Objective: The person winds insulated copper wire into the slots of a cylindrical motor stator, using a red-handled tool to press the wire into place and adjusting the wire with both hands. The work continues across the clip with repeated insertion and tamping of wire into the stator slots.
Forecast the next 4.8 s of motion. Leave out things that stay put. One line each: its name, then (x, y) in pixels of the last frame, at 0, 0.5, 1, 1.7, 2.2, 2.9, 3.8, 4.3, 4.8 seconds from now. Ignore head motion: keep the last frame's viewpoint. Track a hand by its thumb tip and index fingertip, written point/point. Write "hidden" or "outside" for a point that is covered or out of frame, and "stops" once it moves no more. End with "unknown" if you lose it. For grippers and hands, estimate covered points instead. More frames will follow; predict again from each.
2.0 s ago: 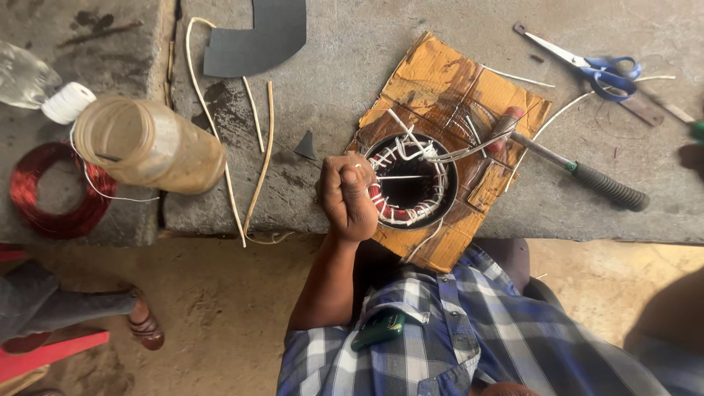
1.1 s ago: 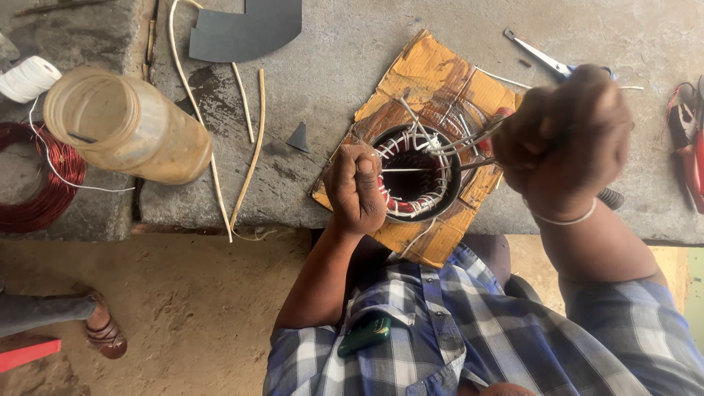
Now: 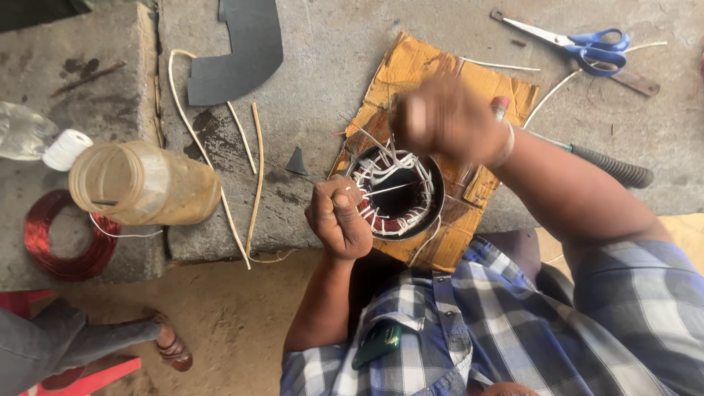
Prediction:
white binding string: (383, 191) (380, 191) (431, 237) (476, 209) (486, 239) (413, 211) (425, 200) (433, 209) (434, 225)
left hand: (341, 192)/(345, 185) (341, 191)/(352, 189) (433, 277)/(443, 275) (389, 221)/(389, 214) (395, 237)/(389, 232) (406, 218)/(398, 203) (410, 205)/(409, 195) (414, 176)/(410, 161) (420, 172)/(411, 160)
right hand: (414, 121)/(436, 141) (587, 112)/(551, 128) (520, 216)/(502, 195) (583, 226)/(576, 205) (604, 180)/(605, 167) (440, 228)/(437, 222) (454, 215)/(455, 194) (442, 187)/(447, 170) unknown

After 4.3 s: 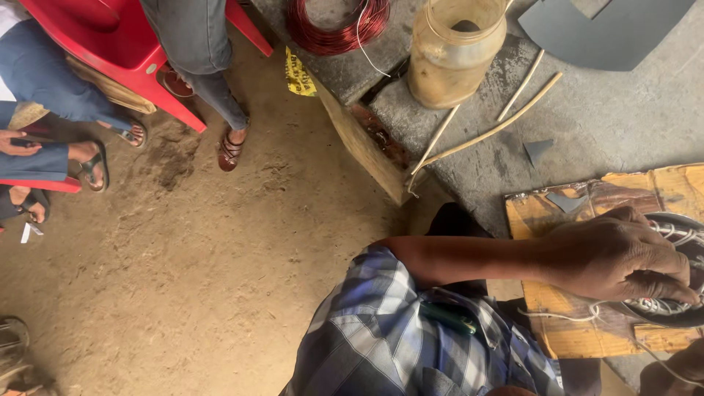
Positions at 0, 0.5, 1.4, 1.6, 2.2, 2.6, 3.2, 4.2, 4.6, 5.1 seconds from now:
cylindrical motor stator: (665, 270) (665, 270) (661, 282) (665, 276) (664, 271) (662, 263) (655, 263) (656, 266) (666, 311) (671, 321)
white binding string: (627, 335) (612, 347) (628, 298) (634, 296) (636, 294) (635, 291) (633, 291) outside outside outside
left hand: (674, 304)/(680, 288) (670, 303)/(668, 285) (605, 341)/(582, 330) (613, 344)/(588, 338) (606, 339)/(577, 318) (610, 347)/(591, 322) (607, 343)/(593, 321) outside (673, 315)/(666, 309) (633, 282)/(620, 282)

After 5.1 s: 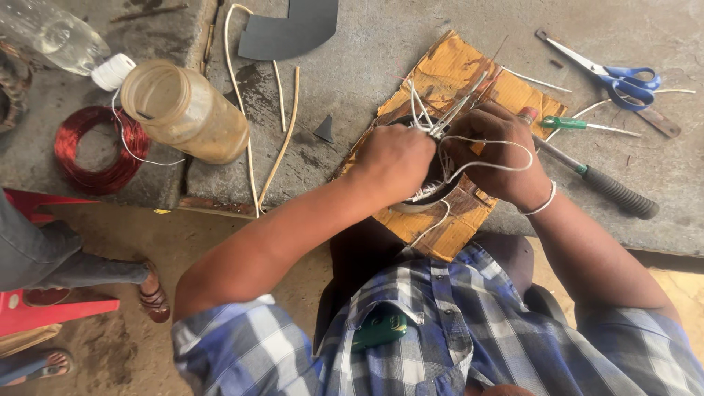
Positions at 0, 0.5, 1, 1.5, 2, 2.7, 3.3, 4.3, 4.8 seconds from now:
red-headed mallet: (580, 168) (580, 168) (580, 168) (580, 168) (562, 148) (538, 164) (544, 163) (526, 156) (561, 156)
cylindrical motor stator: (431, 167) (419, 159) (429, 169) (415, 159) stops
white binding string: (506, 163) (320, 178) (365, 180) (426, 183) (408, 158) (404, 157) (405, 158) (387, 155) (430, 180)
left hand: (416, 157)/(413, 163) (181, 205)/(171, 195) (422, 165)/(416, 167) (428, 176)/(419, 179) (407, 171)/(406, 175) (403, 171)/(401, 175) (402, 171)/(401, 177) (350, 170)/(368, 167) (433, 220)/(435, 217)
right hand: (450, 146)/(458, 139) (449, 144)/(460, 138) (448, 145)/(459, 140) (483, 134)/(490, 120) (558, 158)/(561, 147) (536, 168)/(511, 152) (539, 159)/(511, 147) (536, 162)/(499, 153) (519, 212)/(513, 170)

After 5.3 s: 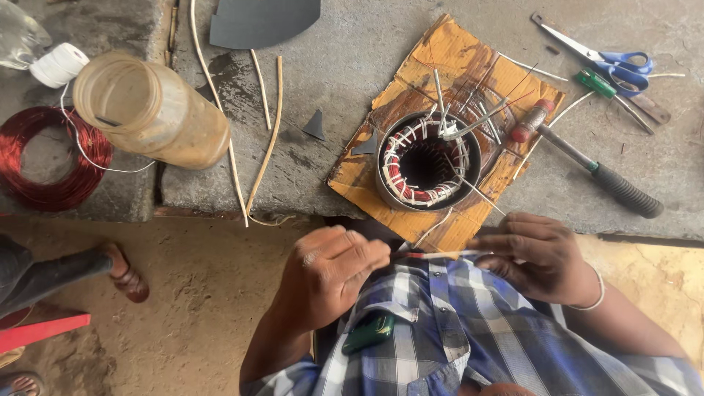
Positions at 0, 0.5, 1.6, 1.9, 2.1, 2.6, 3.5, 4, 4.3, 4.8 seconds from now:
white binding string: (486, 199) (482, 203) (468, 185) (465, 182) (465, 180) (466, 178) (468, 179) (472, 186) (502, 156) (417, 164)
copper wire needle: (424, 255) hidden (497, 179) (482, 140) (474, 141) hidden hidden hidden hidden (368, 186)
left hand: (380, 260)/(381, 255) (442, 240)/(446, 224) (405, 162)/(404, 149) (401, 165)/(403, 154) (402, 165)/(404, 154) (404, 167)/(406, 154) (408, 165)/(409, 150) (438, 159)/(431, 171) (425, 150)/(415, 158) (354, 196)/(347, 191)
right hand: (475, 272)/(470, 240) (472, 250)/(471, 231) (509, 181)/(517, 185) (489, 168)/(489, 166) (483, 160)/(481, 157) (483, 144)/(489, 144) (478, 139)/(486, 138) (476, 142)/(478, 136) (521, 139)/(501, 123) (467, 146)/(460, 136)

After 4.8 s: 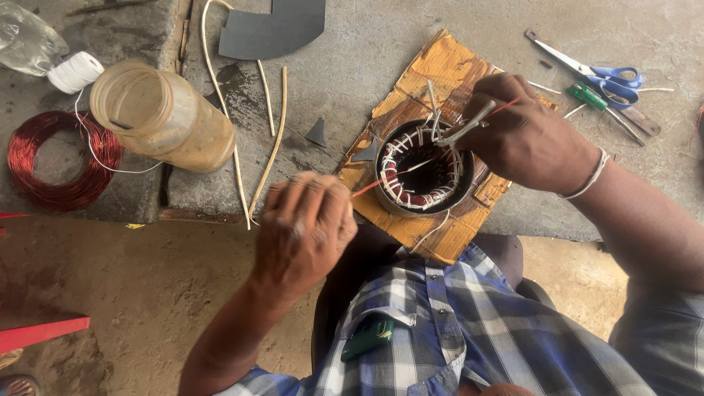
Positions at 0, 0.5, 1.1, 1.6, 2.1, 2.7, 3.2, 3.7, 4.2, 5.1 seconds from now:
green-handled screwdriver: (606, 108) (606, 108) (606, 108) (606, 108) (599, 88) (526, 101) (513, 107) (521, 112) (530, 117) hidden
white binding string: (412, 168) (398, 189) (421, 187) (411, 176) (410, 168) (410, 162) (409, 164) (394, 173) (419, 164) (420, 164)
copper wire needle: (365, 189) (370, 212) (379, 252) hidden hidden hidden hidden hidden hidden hidden
left hand: (351, 198)/(345, 193) (342, 208)/(348, 206) (306, 305)/(293, 264) (374, 182)/(382, 179) (364, 173)/(376, 163) (368, 168)/(379, 155) (368, 167)/(380, 154) (372, 169)/(382, 159) (408, 144)/(421, 145) (397, 166)/(393, 160)
right hand: (460, 153)/(454, 143) (449, 141)/(461, 133) (390, 238)/(388, 219) (487, 184)/(492, 142) (588, 84)/(598, 74) (586, 72)/(524, 112) (529, 86)/(510, 135) (412, 225)/(417, 215) (577, 99)/(533, 146) (474, 127)/(470, 156)

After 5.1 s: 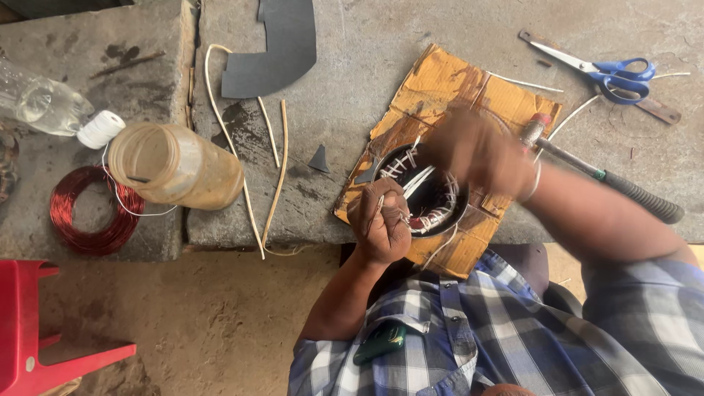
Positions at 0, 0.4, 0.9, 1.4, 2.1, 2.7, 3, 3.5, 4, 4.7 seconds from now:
red-headed mallet: (597, 173) (597, 173) (597, 173) (597, 173) (597, 173) (597, 173) (597, 173) (597, 173) (597, 173) (561, 158)
white binding string: (414, 189) (414, 187) (411, 183) (411, 183) (414, 187) (410, 185) (389, 214) (413, 188) (406, 187) (402, 204)
left hand: (390, 194)/(387, 187) (391, 196)/(399, 189) (389, 197)/(396, 195) (383, 199)/(391, 191) (391, 203)/(393, 192) (390, 201)/(396, 191) (386, 198)/(395, 192) (384, 197)/(391, 189) (364, 184)/(378, 188) (364, 225)/(364, 208)
right hand: (453, 158)/(459, 180) (489, 119)/(464, 156) (474, 128)/(485, 160) (455, 112)/(461, 150) (429, 111)/(442, 135) (417, 115)/(442, 139) (422, 169)/(440, 176) (472, 115)/(483, 149) (473, 141)/(468, 168) (546, 162)/(567, 138)

